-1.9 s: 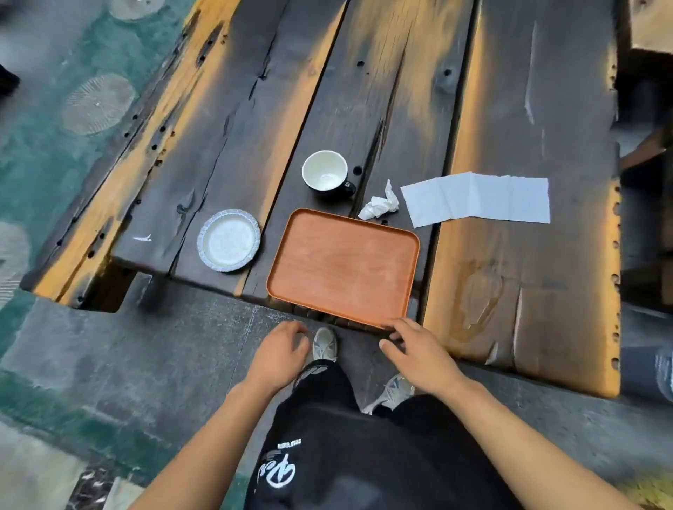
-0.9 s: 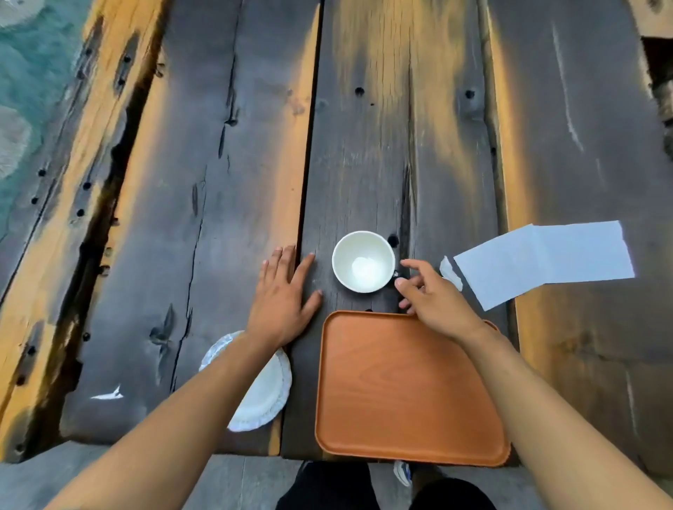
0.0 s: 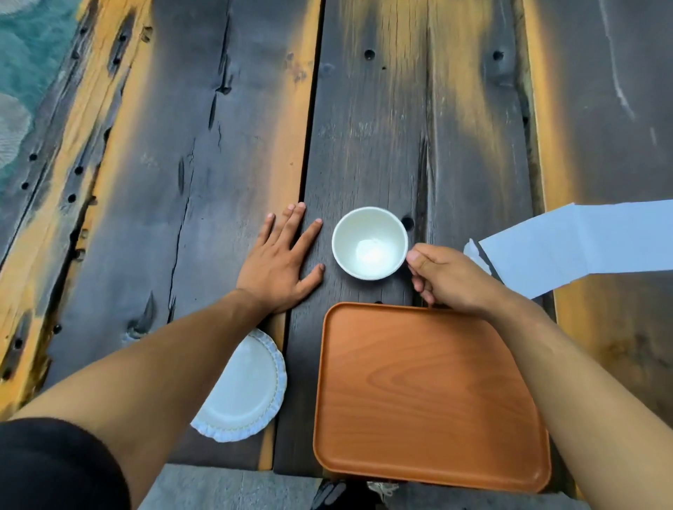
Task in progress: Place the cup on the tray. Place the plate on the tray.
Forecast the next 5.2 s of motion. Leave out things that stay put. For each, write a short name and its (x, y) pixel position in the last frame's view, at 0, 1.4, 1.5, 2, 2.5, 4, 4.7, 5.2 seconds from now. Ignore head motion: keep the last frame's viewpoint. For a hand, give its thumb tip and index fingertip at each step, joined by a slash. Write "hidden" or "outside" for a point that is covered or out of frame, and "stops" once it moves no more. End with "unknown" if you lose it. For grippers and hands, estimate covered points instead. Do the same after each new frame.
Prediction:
black cup with white interior: (370, 244) (362, 330) (362, 329) (355, 332) stops
white plate with blue rim: (238, 386) (238, 386) (238, 386) (238, 386) (238, 386) (238, 384) (249, 415) (314, 470)
right hand: (408, 253)/(416, 279) (405, 328)/(425, 355) (406, 327)/(426, 353) (398, 326)/(409, 351) (399, 321)/(390, 321) (270, 382)/(279, 369) (292, 407)/(291, 400) (367, 454)/(363, 439)

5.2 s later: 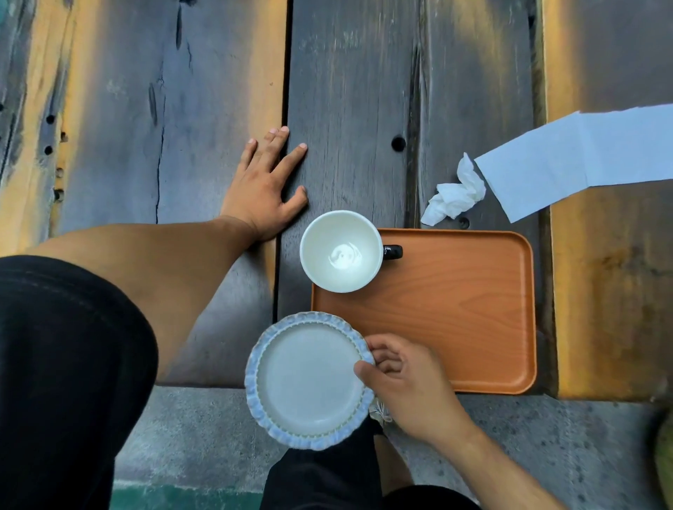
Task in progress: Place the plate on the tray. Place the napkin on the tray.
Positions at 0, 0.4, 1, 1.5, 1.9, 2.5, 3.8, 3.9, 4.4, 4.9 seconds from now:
white plate with blue rim: (310, 380) (392, 351) (396, 330) (384, 335) (377, 339) (369, 340) stops
crumpled white napkin: (456, 196) (456, 196) (456, 196) (456, 196) (456, 196) (456, 196) (455, 198) (454, 198) (427, 237) (417, 257)
right hand: (361, 364)/(356, 350) (435, 345)/(434, 328) (435, 327)/(440, 314) (421, 336)/(428, 315) (408, 345)/(421, 321) (428, 315)/(428, 307) (447, 203)/(466, 181) (448, 201)/(466, 182) (423, 242)/(435, 225) (412, 266)/(421, 240)

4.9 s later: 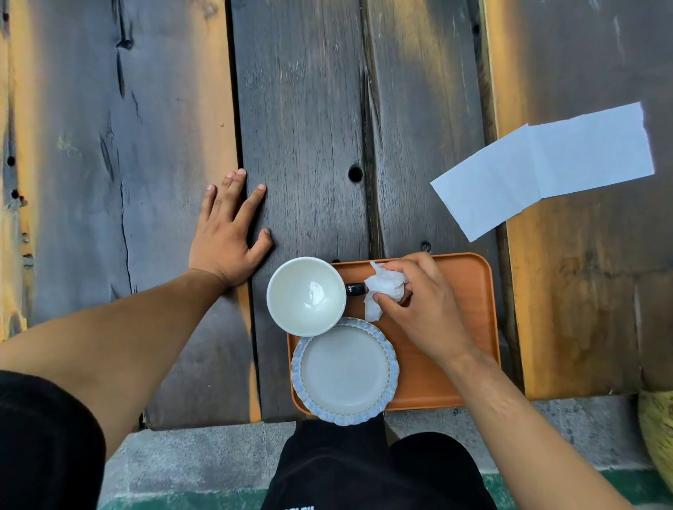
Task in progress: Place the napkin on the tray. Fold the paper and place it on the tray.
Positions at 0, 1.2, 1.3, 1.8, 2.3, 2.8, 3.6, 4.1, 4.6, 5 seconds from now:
white paper napkin sheet: (488, 183) (488, 183) (488, 183) (482, 181) (475, 188) (485, 213) (452, 376) (432, 363) (433, 349) (435, 352)
left hand: (263, 228)/(257, 185) (368, 178)/(374, 135) (386, 173)/(392, 129) (396, 171)/(404, 125) stops
right hand: (378, 296)/(385, 270) (512, 218)/(535, 198) (510, 206)/(539, 184) (481, 192)/(522, 169) (491, 193)/(491, 187) (506, 217)/(497, 224) (453, 359)/(443, 355) (439, 332)/(434, 325) (449, 334)/(455, 317) (433, 354)/(444, 324)

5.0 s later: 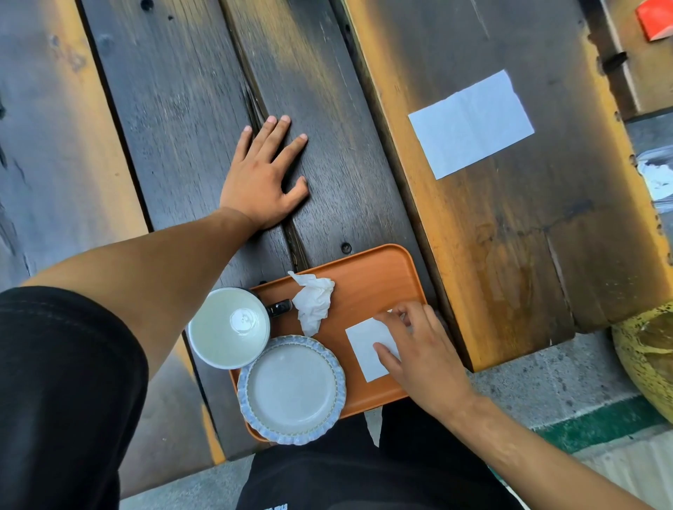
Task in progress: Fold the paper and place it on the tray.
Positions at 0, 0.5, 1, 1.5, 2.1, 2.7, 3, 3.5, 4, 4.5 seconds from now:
white paper napkin sheet: (471, 124) (471, 124) (471, 124) (463, 122) (455, 125) (451, 141) (443, 165) (400, 239) (387, 365) (380, 357)
right hand: (378, 350)/(381, 318) (374, 349)/(382, 319) (439, 212)/(462, 190) (445, 118)/(502, 101) (451, 124)/(488, 108) (474, 127)/(478, 130) (460, 148)/(460, 159) (413, 238)/(406, 236) (397, 351)/(388, 349) (387, 346)/(374, 334)

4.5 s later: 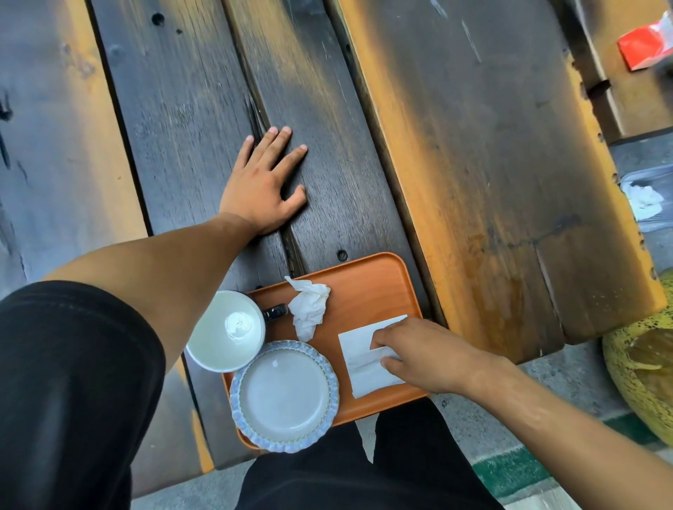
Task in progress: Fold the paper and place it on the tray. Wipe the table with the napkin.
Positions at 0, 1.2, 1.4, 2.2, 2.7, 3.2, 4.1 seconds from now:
white paper napkin sheet: (373, 364) (376, 356) (376, 356) (376, 356) (374, 353) (376, 342) (505, 248)
left hand: (300, 185)/(298, 144) (300, 185)/(299, 144) (301, 186)/(298, 144) (401, 213)/(409, 170) (439, 222)/(446, 181) (439, 219)/(449, 182) (434, 215)/(447, 180)
right hand: (381, 352)/(368, 341) (378, 328)/(369, 322) (388, 324)/(379, 311) (410, 329)/(405, 318) (410, 324)/(407, 325) (417, 330)/(417, 330) (551, 236)/(549, 232)

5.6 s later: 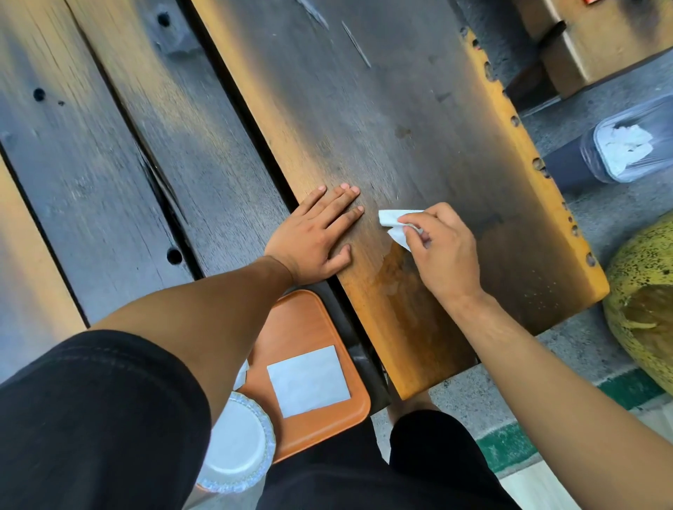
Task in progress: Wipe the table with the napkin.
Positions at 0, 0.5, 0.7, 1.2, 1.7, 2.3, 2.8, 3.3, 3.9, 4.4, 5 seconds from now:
white paper napkin sheet: (399, 226) (375, 251) (373, 278) (390, 311) (413, 373) (407, 240) (425, 267) (433, 349) (471, 365) (453, 276) (397, 277)
right hand: (411, 227)/(407, 219) (390, 248)/(379, 244) (375, 274)/(373, 272) (388, 324)/(386, 323) (417, 374)/(410, 368) (412, 235)/(403, 227) (428, 266)/(425, 260) (434, 345)/(435, 340) (472, 365)/(469, 359) (463, 271)/(459, 265) (400, 273)/(399, 273)

